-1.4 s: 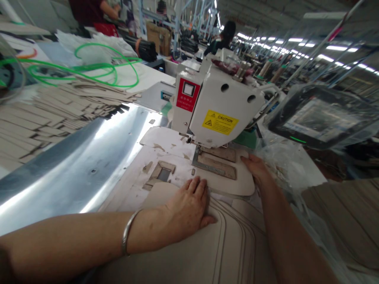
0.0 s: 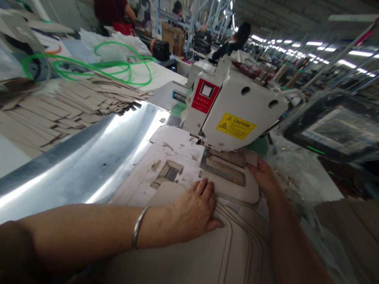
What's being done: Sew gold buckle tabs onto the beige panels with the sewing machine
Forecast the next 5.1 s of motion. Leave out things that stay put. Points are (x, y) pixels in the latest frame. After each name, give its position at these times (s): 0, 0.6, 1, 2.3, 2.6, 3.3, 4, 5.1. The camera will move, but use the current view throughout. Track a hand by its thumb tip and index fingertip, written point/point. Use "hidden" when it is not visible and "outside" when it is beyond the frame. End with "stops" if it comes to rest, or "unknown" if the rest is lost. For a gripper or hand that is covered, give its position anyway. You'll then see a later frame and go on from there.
clear plastic bag of gold buckles: (294, 175) (294, 175) (294, 175) (295, 178) (296, 178) (298, 179) stops
left hand: (222, 226)/(214, 192) (221, 215)/(215, 193) (220, 212)/(215, 195) (218, 209)/(213, 199) (218, 209)/(214, 199) (219, 209)/(214, 198) (217, 208)/(214, 199) (163, 151)/(162, 149)
right hand: (246, 164)/(245, 159) (259, 178)/(258, 168) (254, 212)/(247, 199) (299, 198)/(293, 196) (281, 195)/(281, 191) unknown

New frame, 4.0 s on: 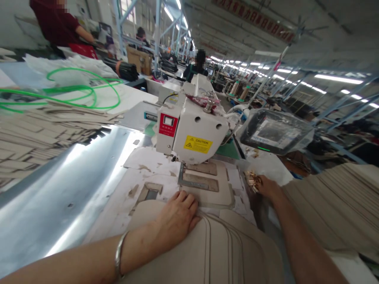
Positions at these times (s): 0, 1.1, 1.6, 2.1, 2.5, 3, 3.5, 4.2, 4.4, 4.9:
gold buckle: (256, 182) hidden (221, 180) (223, 181) (225, 187) (215, 188) (205, 188) (209, 185) (212, 185) hidden
narrow beige strip: hidden hidden (79, 140) (146, 165) (207, 188) (208, 187) (203, 189) (207, 184) (211, 184) (207, 176)
left hand: (200, 219)/(196, 211) (140, 176)/(139, 174) (81, 144)/(86, 147) unknown
right hand: (257, 182)/(257, 180) (221, 184)/(219, 177) (221, 182)/(219, 177) (226, 181)/(225, 177) (227, 187)/(228, 182) (215, 185)/(213, 185) (209, 193)/(203, 184) (210, 189)/(206, 188) (213, 184)/(216, 191) (213, 174)/(218, 178)

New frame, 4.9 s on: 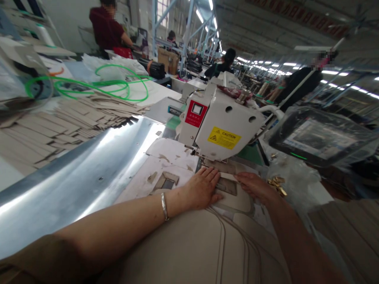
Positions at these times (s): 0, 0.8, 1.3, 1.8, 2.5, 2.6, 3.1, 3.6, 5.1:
narrow beige strip: (225, 176) (225, 176) (226, 176) (226, 175) (227, 178) (229, 178) (223, 175) (223, 176) (200, 163)
left hand: (223, 197)/(221, 174) (223, 193)/(221, 174) (223, 193)/(221, 174) (223, 192)/(221, 174) (223, 193)/(225, 177) (226, 194)/(230, 180) (218, 191)/(212, 179) (212, 190)/(211, 179) (191, 173)/(186, 167)
right hand: (232, 174)/(237, 180) (232, 177)/(239, 183) (236, 177)/(240, 181) (235, 177)/(240, 178) (233, 179)/(238, 181) (233, 179)/(238, 181) (234, 178)/(238, 180) (237, 180)/(240, 183) (213, 169)/(216, 172)

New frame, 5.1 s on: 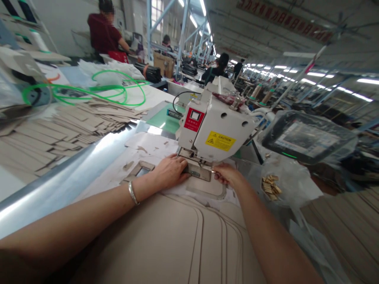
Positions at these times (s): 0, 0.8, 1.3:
narrow beige strip: (199, 165) (218, 172) (217, 174)
left hand: (190, 174)/(186, 169) (201, 190)/(201, 190) (193, 227)/(196, 216)
right hand: (211, 169)/(214, 173) (234, 177)/(235, 179) (234, 179)/(237, 180)

